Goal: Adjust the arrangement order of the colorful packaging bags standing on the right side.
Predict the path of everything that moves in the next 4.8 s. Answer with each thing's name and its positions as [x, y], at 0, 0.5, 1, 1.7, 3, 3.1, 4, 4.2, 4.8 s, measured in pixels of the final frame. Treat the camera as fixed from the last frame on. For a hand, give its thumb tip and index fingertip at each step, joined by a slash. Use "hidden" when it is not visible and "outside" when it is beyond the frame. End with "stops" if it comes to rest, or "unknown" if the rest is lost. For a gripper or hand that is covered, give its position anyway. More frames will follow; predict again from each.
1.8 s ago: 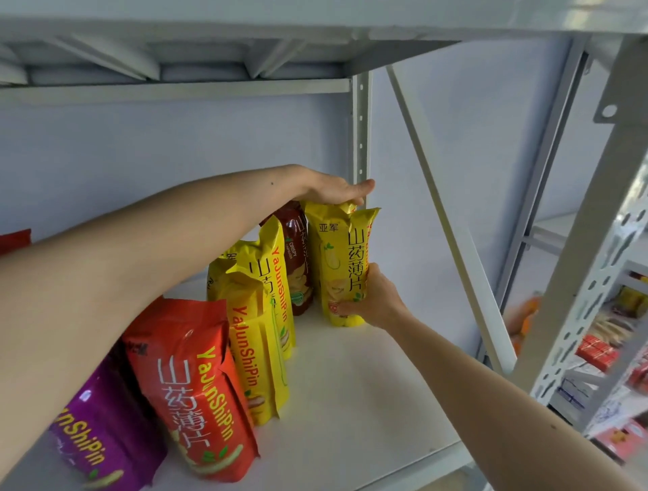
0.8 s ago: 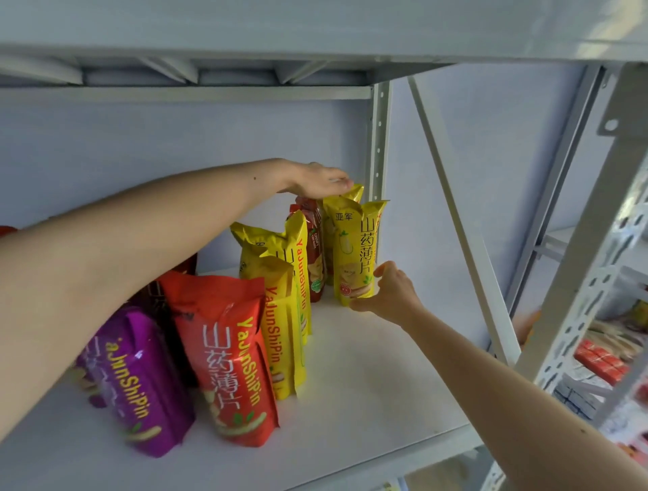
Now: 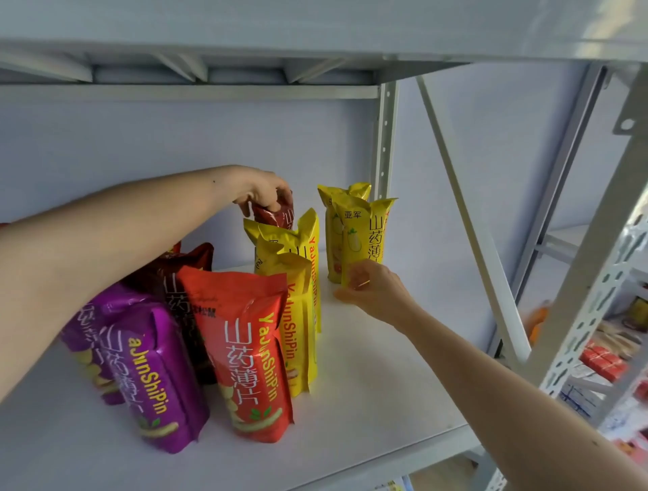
yellow yam chip bag: [298, 253] [290, 248] [337, 281] [368, 278] [290, 266] stops
yellow yam chip bag: [294, 322] [294, 322] [294, 322] [298, 325] [388, 294] [390, 291] [387, 240] stops
dark brown yam chip bag: [275, 221] [247, 239] [247, 239] [247, 239] hidden hidden [222, 251] [226, 262] [234, 283]
dark brown yam chip bag: [182, 304] [182, 304] [182, 304] [182, 304] [182, 304] [182, 304] [182, 304] [182, 304] [194, 323]
red yam chip bag: [246, 352] [246, 352] [246, 352] [246, 352] [246, 352] [246, 352] [250, 355] [276, 332] [356, 335]
left hand: [275, 210]/[292, 203] [304, 182]/[294, 179] [344, 198]/[346, 195] [308, 273]/[328, 268] [434, 237]/[408, 233] [431, 222]/[407, 214] [233, 223]/[230, 215] [226, 215]/[225, 210] [215, 276]/[242, 262]
right hand: [335, 289]/[347, 276] [299, 285]/[300, 264] [345, 280]/[344, 265] [359, 302]/[386, 272] [362, 330]/[403, 300] [363, 328]/[405, 298] [220, 401]/[267, 331] [247, 373]/[290, 312] [318, 368]/[373, 314]

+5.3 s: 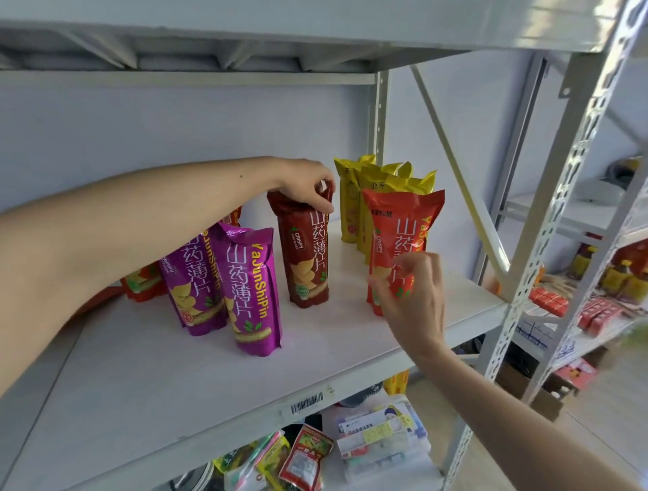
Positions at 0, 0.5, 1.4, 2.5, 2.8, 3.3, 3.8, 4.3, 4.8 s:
dark brown yam chip bag: [298, 225] [298, 225] [285, 184] [289, 201] [281, 198] stops
dark brown yam chip bag: [305, 248] [304, 240] [302, 215] [310, 225] stops
red yam chip bag: hidden hidden hidden hidden hidden [164, 205] [158, 226] [153, 246] [143, 248]
left hand: [337, 207]/[333, 190] [306, 155]/[283, 144] [313, 147]/[304, 173] [315, 150]/[300, 164] [307, 146]/[286, 155] [250, 157]/[243, 161] [211, 193]/[212, 176] [199, 191]/[204, 179] [182, 200]/[191, 203]
right hand: [369, 273]/[397, 259] [282, 274]/[325, 243] [292, 246]/[322, 226] [302, 252]/[329, 237] [302, 262]/[340, 241] [289, 249]/[294, 251] [237, 319]/[263, 277] [224, 319]/[255, 276] [225, 314]/[254, 273]

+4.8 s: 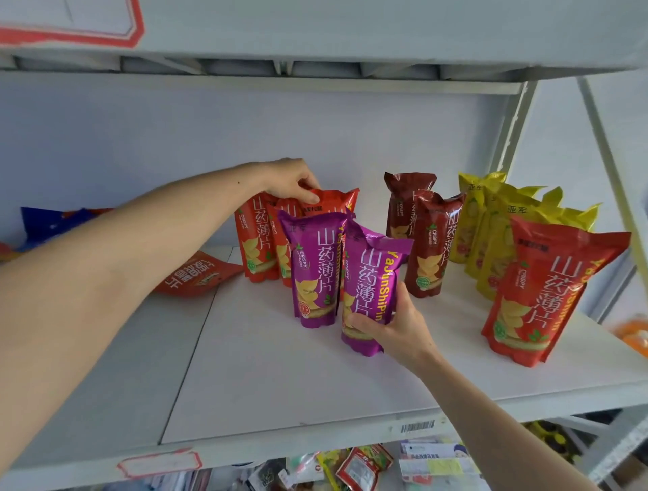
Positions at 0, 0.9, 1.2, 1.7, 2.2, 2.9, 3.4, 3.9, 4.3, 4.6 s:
purple yam chip bag: [372, 291] [365, 283] [363, 284] [362, 283] [388, 281] [385, 263] [376, 259] stops
purple yam chip bag: [316, 269] [316, 269] [316, 269] [316, 269] [337, 258] [349, 237] [347, 238] [363, 202] stops
red yam chip bag: [332, 205] [273, 245] [259, 245] [287, 253] stops
red yam chip bag: [283, 240] [243, 226] [234, 235] [222, 276] stops
left hand: [317, 200]/[322, 203] [258, 202]/[255, 203] [220, 211]/[225, 211] [291, 225]/[305, 183] [342, 221]/[349, 210] [351, 210]/[358, 194] [352, 211]/[362, 196] [354, 195]/[348, 180] [346, 199]/[334, 165] [326, 207]/[322, 182]
right hand: [347, 316]/[375, 281] [341, 310]/[369, 277] [340, 311]/[368, 276] [338, 308]/[369, 277] [363, 303]/[394, 274] [363, 299]/[401, 283] [357, 303]/[394, 289] [424, 318]/[461, 308] [498, 319]/[582, 328] [497, 312]/[568, 313]

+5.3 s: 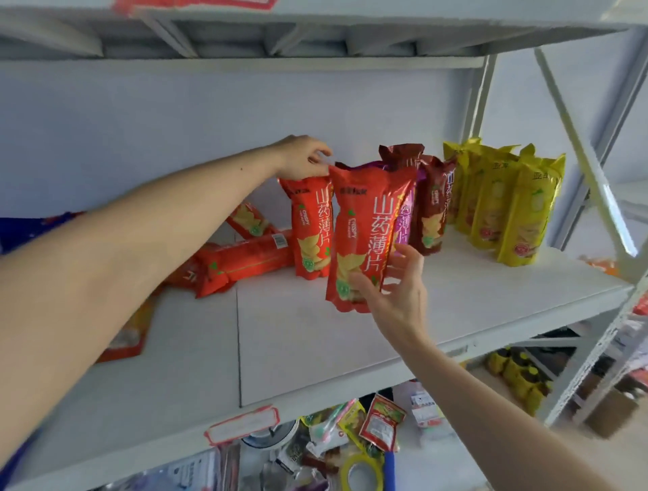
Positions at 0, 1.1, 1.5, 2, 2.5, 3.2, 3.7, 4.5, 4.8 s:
red yam chip bag: [366, 238] [336, 241] stops
red yam chip bag: [246, 260] [237, 258] [246, 252] [228, 226] [239, 221] [286, 206] [287, 206] stops
red yam chip bag: [249, 221] [249, 221] [249, 221] [249, 221] [249, 221] [249, 221] [249, 221] [233, 233] [241, 228]
left hand: [330, 168]/[327, 153] [249, 229]/[241, 214] [239, 248]/[243, 236] [235, 182]/[232, 219] [212, 224]/[246, 208] [294, 177]/[280, 176] [279, 161]/[267, 143] [209, 240]/[217, 218] [208, 236]/[218, 215]
right hand: [349, 272]/[391, 246] [242, 267]/[258, 258] [242, 275]/[259, 258] [245, 235]/[255, 224] [264, 223]/[265, 219] [260, 273]/[274, 260] [255, 273]/[271, 262] [246, 268]/[261, 257] [247, 267]/[263, 255]

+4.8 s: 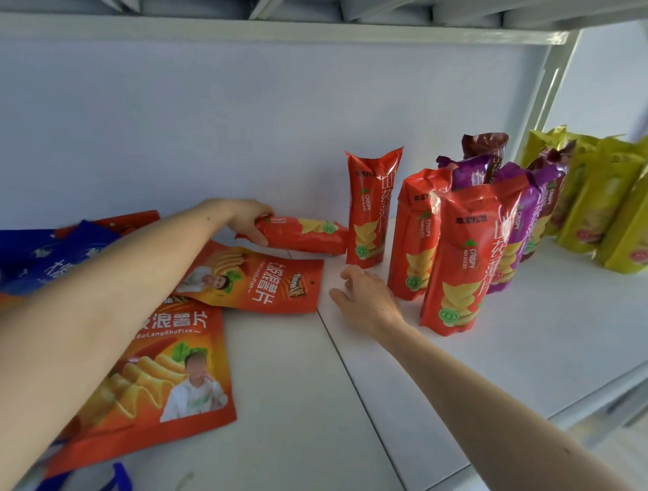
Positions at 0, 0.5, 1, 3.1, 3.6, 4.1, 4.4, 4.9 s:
purple yam chip bag: [516, 230] [516, 230] [516, 230] [516, 230] [516, 230] [495, 230] [487, 232] [498, 247]
purple yam chip bag: [467, 170] [467, 170] [467, 170] [467, 170] [467, 170] [467, 170] [445, 189] [428, 179]
red yam chip bag: [469, 257] [469, 257] [469, 257] [406, 183] [388, 183] stops
red yam chip bag: [417, 234] [417, 234] [417, 234] [392, 173] [377, 172] stops
red yam chip bag: [371, 209] [371, 209] [371, 209] hidden [384, 158] stops
red yam chip bag: [299, 235] [293, 245] [497, 395] [436, 247] [430, 257] stops
left hand: [267, 247]/[271, 220] [238, 217]/[284, 180] [377, 294]/[404, 201] unknown
right hand: [331, 287]/[343, 270] [302, 283]/[345, 229] [373, 378]/[417, 303] [412, 303]/[457, 266] [497, 281]/[522, 260] [487, 279]/[514, 245] [481, 280]/[499, 252] [540, 238]/[567, 222]

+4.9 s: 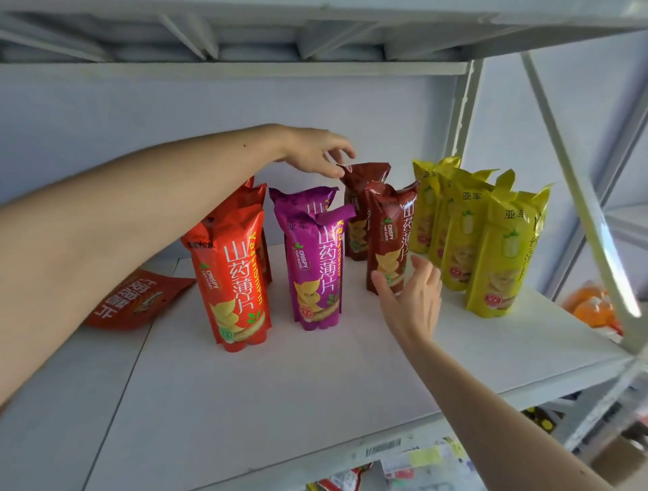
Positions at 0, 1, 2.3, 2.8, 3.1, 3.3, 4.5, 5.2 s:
yellow yam chip bag: [425, 208] [425, 208] [425, 208] [425, 208] [424, 207] [423, 206] [421, 182] [417, 177]
yellow yam chip bag: [443, 220] [443, 220] [443, 220] [443, 220] [443, 220] [443, 220] [431, 192] [427, 187]
yellow yam chip bag: [466, 233] [466, 233] [466, 233] [466, 233] [466, 233] [466, 233] [436, 232] [425, 209]
yellow yam chip bag: [505, 253] [505, 253] [505, 253] [505, 253] [501, 251] [497, 252] [471, 253] [457, 253]
dark brown yam chip bag: [360, 208] [382, 193] [501, 197] stops
dark brown yam chip bag: [390, 239] [392, 251] [385, 259] stops
left hand: [343, 173]/[352, 157] [377, 191]/[381, 183] [437, 160]/[427, 144] [487, 151]/[460, 148] unknown
right hand: [376, 273]/[413, 258] [373, 286]/[407, 258] [443, 297]/[468, 281] [478, 290]/[523, 256] [483, 290]/[494, 237] [484, 290]/[482, 239] [462, 290]/[452, 247] [439, 294]/[458, 267]

